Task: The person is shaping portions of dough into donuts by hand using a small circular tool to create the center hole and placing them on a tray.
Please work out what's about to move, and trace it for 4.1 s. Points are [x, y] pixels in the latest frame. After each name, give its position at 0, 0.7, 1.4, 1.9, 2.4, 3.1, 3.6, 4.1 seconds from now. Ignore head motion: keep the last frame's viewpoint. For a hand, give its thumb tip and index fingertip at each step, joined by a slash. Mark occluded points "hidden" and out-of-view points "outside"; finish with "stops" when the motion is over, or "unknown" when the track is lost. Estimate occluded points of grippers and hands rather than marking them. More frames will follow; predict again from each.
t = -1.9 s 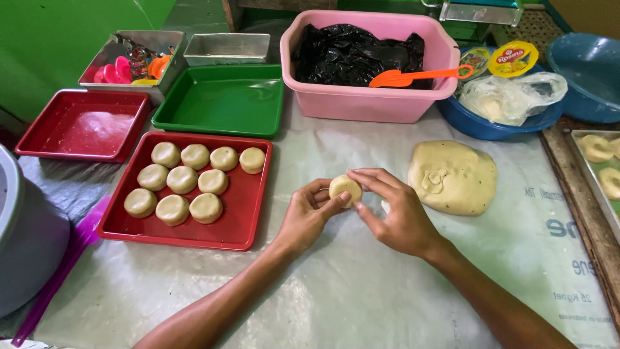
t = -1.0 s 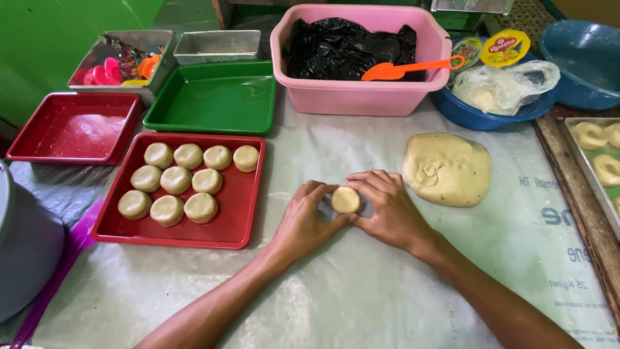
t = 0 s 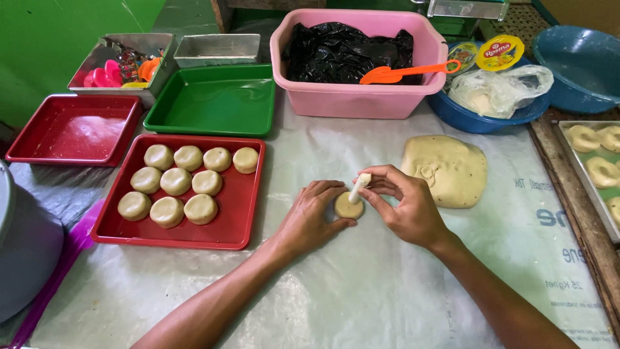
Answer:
white tube hole cutter: [358, 188] [352, 194] [357, 194] [354, 194] [355, 197] stops
left hand: [354, 227]/[347, 193] [351, 228]/[346, 195] [352, 203]/[355, 194] [351, 205]/[352, 194] [352, 207]/[352, 195] [349, 210]/[350, 198] [351, 214]/[351, 198] [352, 231]/[351, 177]
right hand: [361, 194]/[359, 173] [355, 194]/[348, 178] [359, 194]/[357, 185] [358, 196]/[356, 185] [357, 198]/[357, 190] [357, 202]/[356, 194] [351, 202]/[347, 188] [352, 201]/[354, 193]

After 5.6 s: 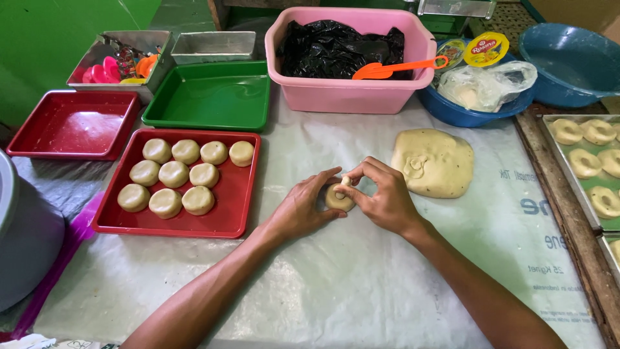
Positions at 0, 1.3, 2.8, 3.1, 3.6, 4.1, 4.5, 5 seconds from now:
round dough piece (donut): [339, 198] [340, 198] [341, 199] [341, 199] [340, 204] [441, 174] outside outside
white tube hole cutter: [344, 184] [380, 211] stops
left hand: [342, 219]/[340, 169] [336, 204]/[333, 183] [351, 235]/[335, 182] [345, 225]/[320, 186] [333, 214]/[329, 190] [407, 178]/[396, 126] [611, 274]/outside [619, 316]/outside
right hand: [337, 188]/[343, 180] [351, 200]/[352, 182] [366, 206]/[343, 186] [362, 203]/[342, 186] [347, 205]/[343, 192] [439, 174]/[431, 160] outside outside

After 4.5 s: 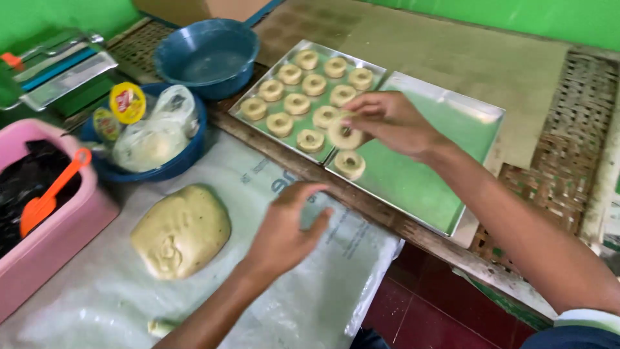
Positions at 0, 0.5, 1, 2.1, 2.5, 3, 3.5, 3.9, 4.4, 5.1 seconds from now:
round dough piece (donut): [346, 132] [367, 137] [356, 132] [300, 187] hidden hidden hidden hidden hidden hidden
left hand: [331, 213]/[331, 187] [367, 217]/[370, 189] [352, 217]/[358, 183] outside outside outside outside outside outside outside
right hand: [345, 122]/[342, 109] [368, 128]/[369, 120] [356, 130]/[354, 125] [184, 288]/[169, 288] outside outside outside outside outside outside

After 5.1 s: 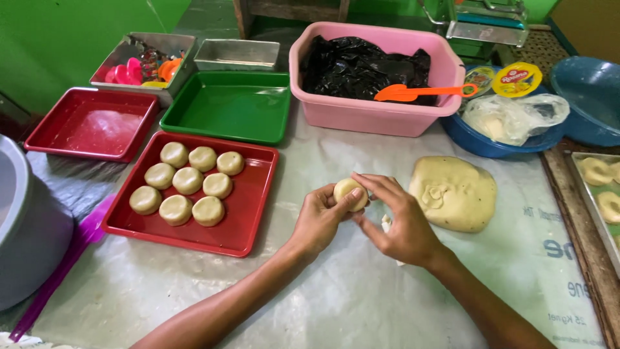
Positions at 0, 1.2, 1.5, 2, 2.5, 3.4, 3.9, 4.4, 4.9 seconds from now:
round dough piece (donut): [350, 194] [359, 222] [356, 220] [350, 210] [355, 206] [365, 216] stops
white tube hole cutter: [388, 227] [388, 227] [388, 227] [388, 227] [388, 227] [388, 227] [401, 212] [382, 202] [375, 206]
left hand: [359, 192]/[356, 190] [377, 235]/[360, 204] [373, 236]/[356, 195] [362, 218]/[353, 198] [362, 213]/[352, 198] [364, 223]/[360, 202] [371, 233]/[362, 201] stops
right hand: [355, 220]/[350, 177] [343, 232]/[344, 211] [345, 237]/[344, 200] [349, 236]/[350, 188] [359, 218]/[358, 197] [388, 228]/[392, 208] [397, 205]/[398, 189] [384, 198]/[384, 185] [376, 206]/[374, 194]

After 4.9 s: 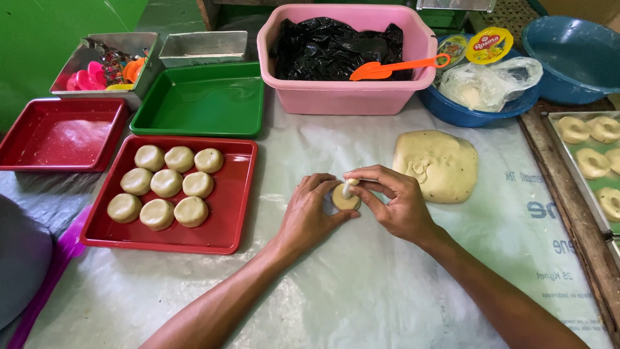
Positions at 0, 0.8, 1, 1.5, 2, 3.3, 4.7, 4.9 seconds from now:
white tube hole cutter: [349, 188] [361, 193] [360, 190] [360, 195] [359, 200] [368, 202] stops
left hand: [354, 216]/[341, 186] [352, 199]/[350, 184] [353, 197]/[352, 186] [354, 196]/[352, 188] [351, 197]/[350, 189] [350, 221]/[340, 169] stops

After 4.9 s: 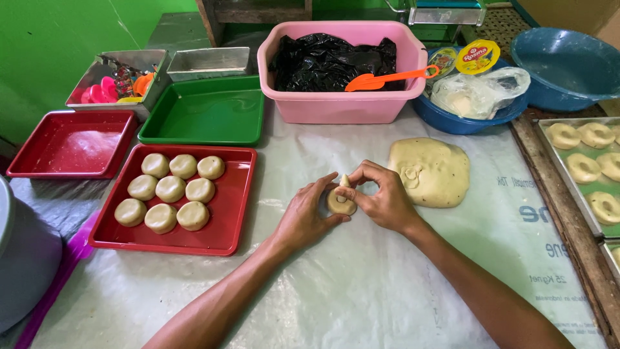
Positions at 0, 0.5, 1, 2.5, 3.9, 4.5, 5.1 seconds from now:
white tube hole cutter: [344, 188] [343, 191] [345, 204] [343, 210] stops
left hand: [345, 223]/[335, 175] [346, 223]/[336, 175] [363, 227]/[351, 200] [350, 218]/[331, 227] [346, 219]/[328, 227] [347, 222]/[330, 228] [348, 223]/[331, 230]
right hand: [338, 192]/[343, 185] [339, 195]/[341, 187] [352, 195]/[348, 186] [357, 198]/[356, 202] [359, 198]/[356, 199] [357, 201]/[355, 202] [362, 198]/[359, 199]

